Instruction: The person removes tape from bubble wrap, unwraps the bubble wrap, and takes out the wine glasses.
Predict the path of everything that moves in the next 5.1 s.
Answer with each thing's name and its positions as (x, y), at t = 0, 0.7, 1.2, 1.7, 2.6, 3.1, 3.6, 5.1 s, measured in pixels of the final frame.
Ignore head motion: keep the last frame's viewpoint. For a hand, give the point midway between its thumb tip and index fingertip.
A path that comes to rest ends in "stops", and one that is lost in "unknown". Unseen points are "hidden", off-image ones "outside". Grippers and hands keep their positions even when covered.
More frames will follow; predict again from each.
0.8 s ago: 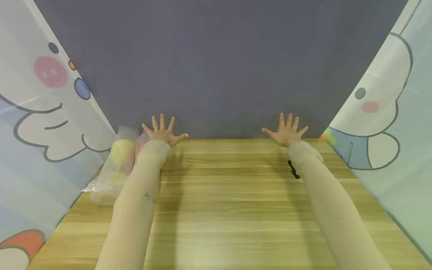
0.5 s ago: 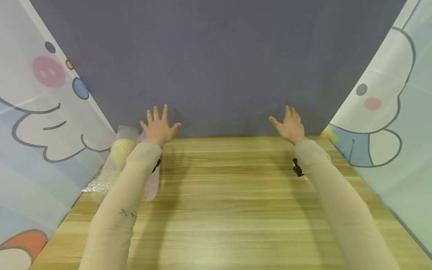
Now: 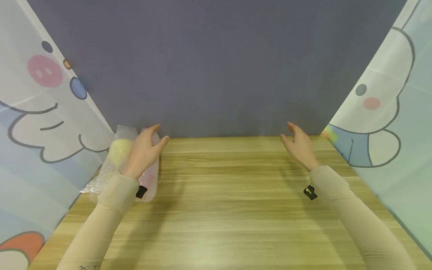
red plastic wine glass: (148, 167) (148, 167) (148, 167) (146, 162) (166, 163) (183, 166) (188, 167) (209, 169)
clear bubble wrap sheet: (148, 169) (148, 169) (148, 169) (146, 165) (166, 167) (183, 170) (188, 170) (209, 174)
left hand: (159, 131) (132, 165) (129, 159) (133, 163) (155, 165) (171, 169) (177, 167) (203, 167)
right hand: (288, 128) (273, 161) (264, 167) (264, 168) (258, 170) (254, 173) (230, 169) (214, 168)

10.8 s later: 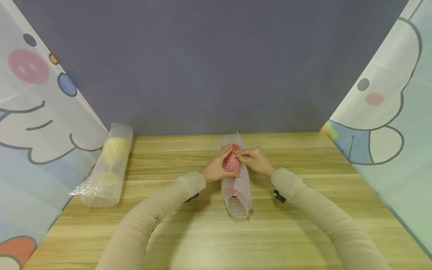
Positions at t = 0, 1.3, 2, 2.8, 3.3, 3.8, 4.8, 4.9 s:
right hand: (236, 157) (233, 159) (236, 157) (238, 155) (241, 154) (245, 155) (259, 144) (253, 150)

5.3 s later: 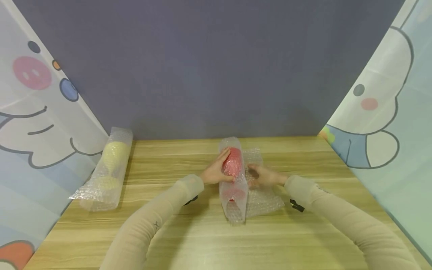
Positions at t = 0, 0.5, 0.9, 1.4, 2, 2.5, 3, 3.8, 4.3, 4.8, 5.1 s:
red plastic wine glass: (232, 170) (226, 167) (222, 167) (223, 167) (221, 167) (216, 167) (211, 168) stops
clear bubble wrap sheet: (242, 181) (238, 178) (235, 178) (235, 178) (235, 179) (233, 179) (229, 180) (224, 181) (220, 181) (217, 180) (213, 181)
left hand: (233, 166) (221, 163) (215, 164) (223, 167) (230, 201) (219, 195) (203, 197) (177, 203) (168, 202) (160, 200) (154, 203)

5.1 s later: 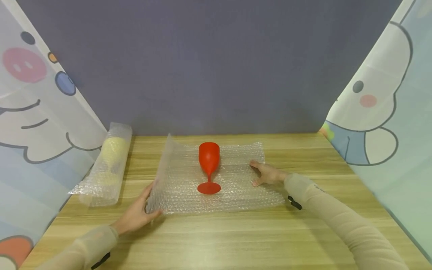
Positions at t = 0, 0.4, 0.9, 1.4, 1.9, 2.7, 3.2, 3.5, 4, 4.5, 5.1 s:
left hand: (155, 198) (149, 199) (154, 200) (157, 199) (174, 182) (176, 185) stops
right hand: (252, 176) (252, 176) (252, 176) (252, 177) (251, 177) (250, 178) (238, 164) (224, 155) (210, 151) (206, 151) (204, 154)

